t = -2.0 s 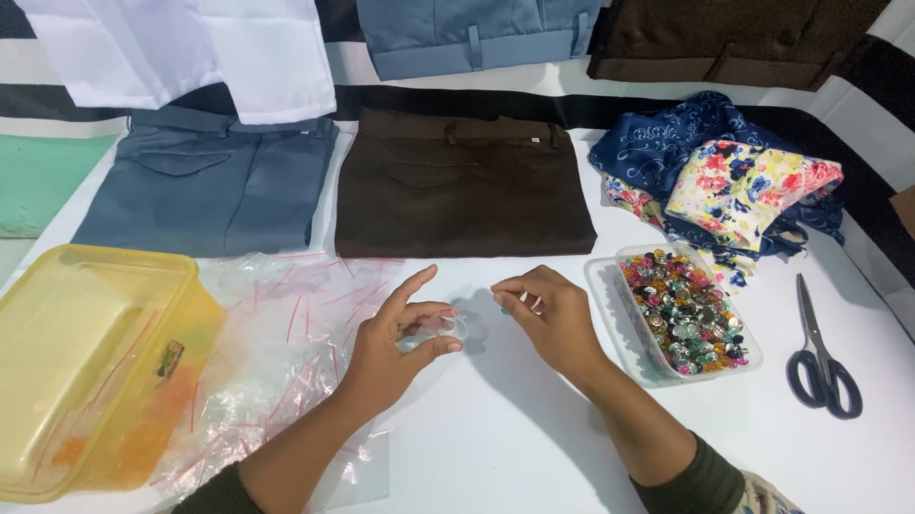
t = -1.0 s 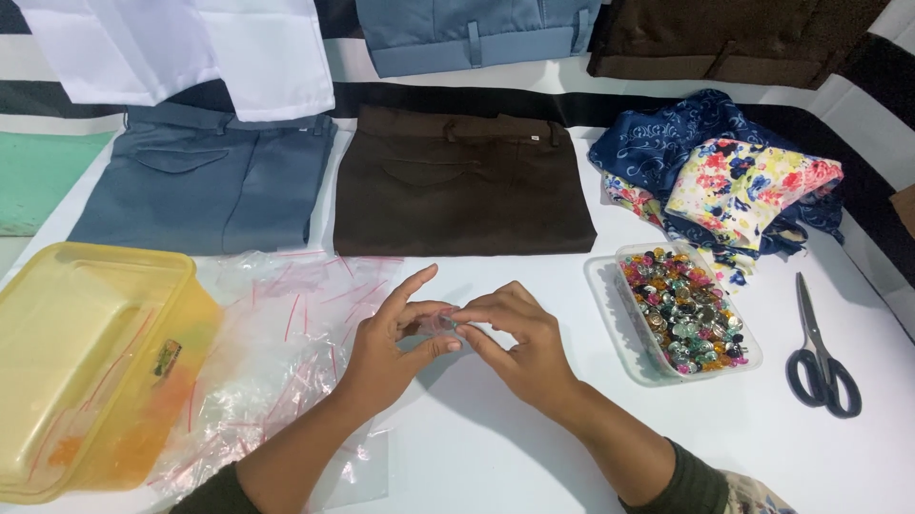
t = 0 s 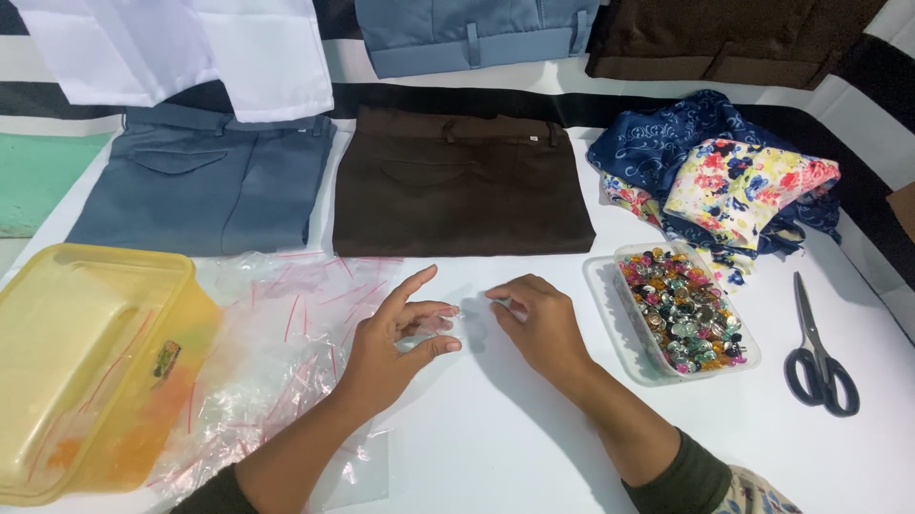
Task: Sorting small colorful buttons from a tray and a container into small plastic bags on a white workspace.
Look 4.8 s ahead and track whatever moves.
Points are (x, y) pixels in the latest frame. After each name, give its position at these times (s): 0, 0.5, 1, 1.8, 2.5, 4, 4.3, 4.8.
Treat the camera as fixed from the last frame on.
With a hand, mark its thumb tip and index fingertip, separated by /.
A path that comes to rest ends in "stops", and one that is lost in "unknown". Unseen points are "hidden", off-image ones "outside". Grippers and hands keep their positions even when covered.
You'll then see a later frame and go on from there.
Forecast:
small clear bag with green buttons: (433, 327) (439, 328) (436, 333) (325, 333) (118, 315) hidden hidden hidden
left hand: (459, 346)/(433, 269) (460, 344)/(436, 270) (457, 339)/(454, 313) (312, 290)/(299, 274) outside (346, 305)/(356, 277) (547, 304)/(552, 281) (679, 338)/(684, 321)
right hand: (500, 308)/(491, 296) (471, 323)/(446, 320) (461, 336)/(453, 331) (326, 333)/(323, 277) (100, 287)/(90, 289) (401, 322)/(397, 316) (612, 293)/(605, 284) (720, 303)/(717, 287)

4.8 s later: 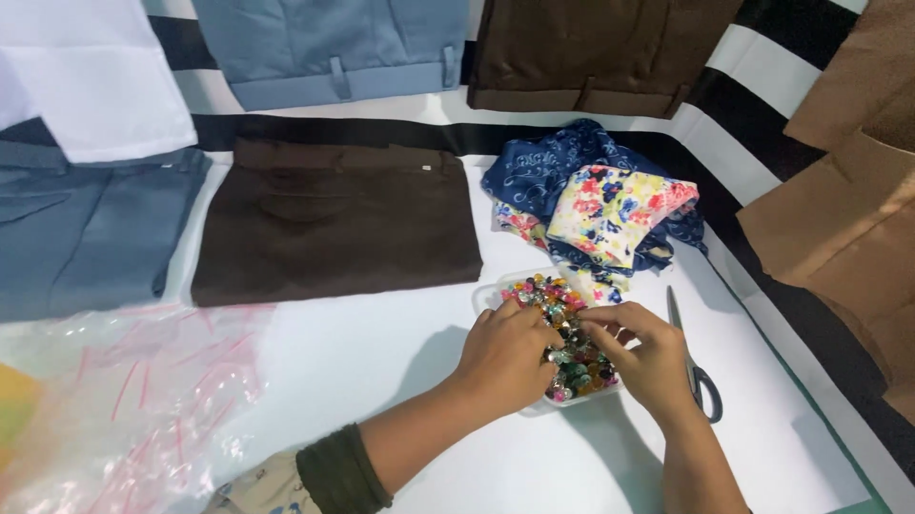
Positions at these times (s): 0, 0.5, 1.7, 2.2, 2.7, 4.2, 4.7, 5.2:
left hand: (548, 364)/(554, 346) (559, 361)/(557, 342) (565, 381)/(569, 359) (556, 337)/(547, 315) (548, 337)/(563, 315) (533, 315)/(532, 308) (531, 317)/(531, 311) (534, 306)/(534, 302)
right hand: (582, 327)/(578, 312) (585, 358)/(576, 338) (583, 380)/(575, 356) (576, 332)/(567, 308) (577, 351)/(565, 333) (561, 309)/(550, 297) (548, 323)/(542, 311) (550, 313)/(544, 304)

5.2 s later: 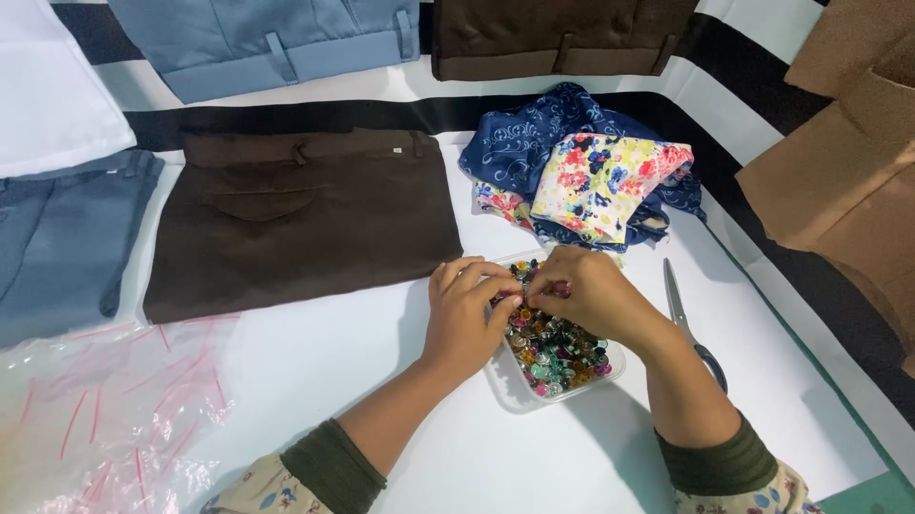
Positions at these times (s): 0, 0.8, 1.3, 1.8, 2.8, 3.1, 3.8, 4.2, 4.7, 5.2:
left hand: (516, 297)/(517, 292) (426, 297)/(422, 287) (355, 341)/(361, 334) (355, 334)/(355, 325) (507, 327)/(514, 324) (518, 322)/(517, 317) (511, 322)/(509, 312) (514, 318)/(515, 312) stops
right hand: (533, 304)/(527, 294) (443, 325)/(432, 311) (383, 334)/(376, 327) (377, 332)/(368, 320) (540, 307)/(526, 289) (537, 320)/(530, 301) (537, 314)/(534, 302) (539, 313)/(530, 302) (544, 305)/(538, 289) (534, 308)/(529, 294)

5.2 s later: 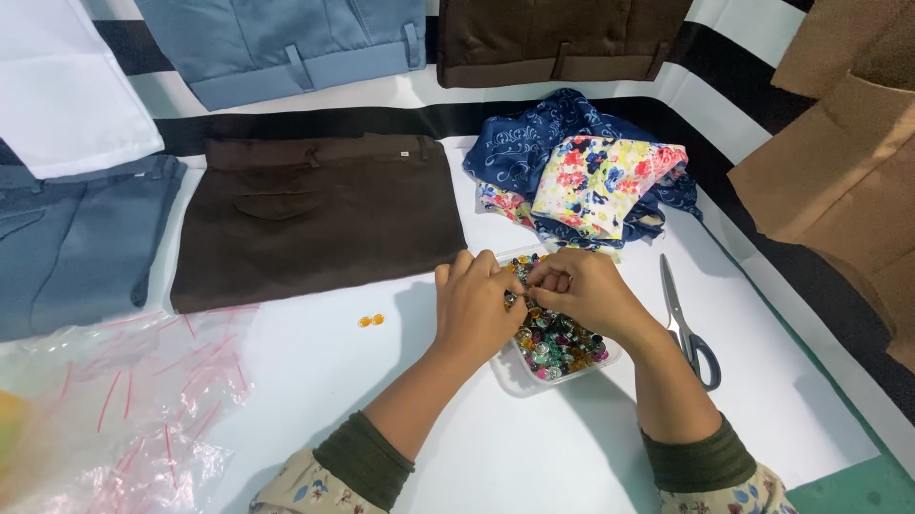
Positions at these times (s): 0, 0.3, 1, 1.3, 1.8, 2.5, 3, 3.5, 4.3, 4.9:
orange button: hidden hidden (416, 257) (348, 323) (355, 330) stops
left hand: (515, 302)/(513, 295) (519, 304)/(516, 294) (415, 260)/(409, 259) (344, 335)/(342, 327) (353, 338)/(357, 320) (283, 276)/(284, 246) (282, 286)/(291, 261) (419, 303)/(433, 285) (523, 318)/(519, 311) (528, 313)/(529, 304)
right hand: (532, 296)/(528, 284) (538, 294)/(537, 280) (444, 304)/(442, 289) (387, 333)/(385, 324) (385, 335)/(381, 323) outside outside (484, 284)/(474, 264) (576, 283)/(571, 278) (579, 295)/(569, 287)

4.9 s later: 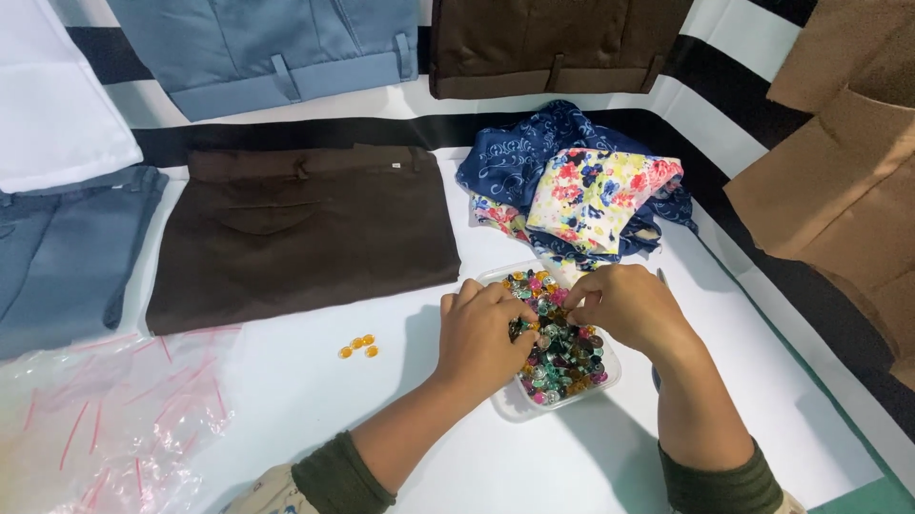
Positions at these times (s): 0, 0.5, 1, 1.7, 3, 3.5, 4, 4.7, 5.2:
orange button: (345, 351) (345, 351) (345, 351) (345, 351) (363, 359) stops
orange button: hidden hidden (450, 300) (353, 370) (366, 366) stops
orange button: hidden hidden (516, 279) (379, 362) stops
left hand: (526, 334)/(527, 323) (526, 326)/(528, 320) (440, 313)/(440, 301) (343, 384)/(340, 376) (358, 377)/(358, 351) (357, 380)/(352, 368) (417, 362)/(417, 357) (496, 325)/(489, 325) (502, 325)/(489, 322)
right hand: (579, 315)/(568, 306) (574, 325)/(564, 312) (517, 286)/(521, 268) (378, 374)/(381, 363) (383, 372)/(370, 351) (388, 369)/(372, 351) (515, 284)/(508, 264) (542, 358)/(533, 340) (528, 377)/(522, 357)

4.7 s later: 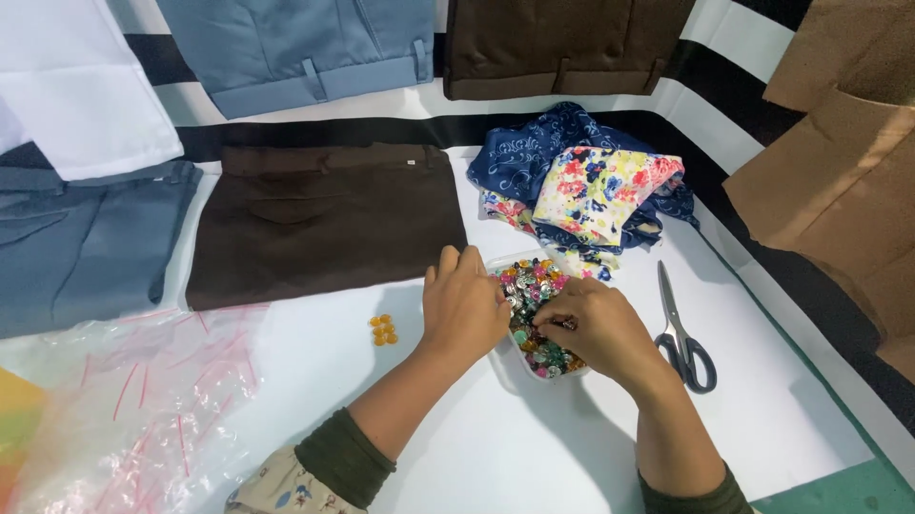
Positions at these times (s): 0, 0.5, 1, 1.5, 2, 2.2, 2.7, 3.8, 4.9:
small empty clear zip bag: hidden hidden hidden hidden hidden hidden hidden (225, 428) (275, 331)
orange button: hidden hidden hidden hidden (392, 350) (393, 349) (390, 350) (365, 357) hidden
left hand: (501, 304)/(495, 305) (507, 305)/(495, 302) (503, 300)/(504, 294) (381, 321)/(379, 310) (378, 364)/(372, 355) (382, 368)/(375, 351) (364, 356)/(365, 350) (269, 325)/(283, 310) (298, 326)/(256, 339)
right hand: (543, 334)/(535, 318) (530, 351)/(525, 333) (535, 336)/(535, 317) (463, 331)/(458, 329) (398, 355)/(391, 347) (396, 358)/(388, 343) (396, 355)/(385, 341) (247, 419)/(243, 419) (327, 302)/(329, 279)

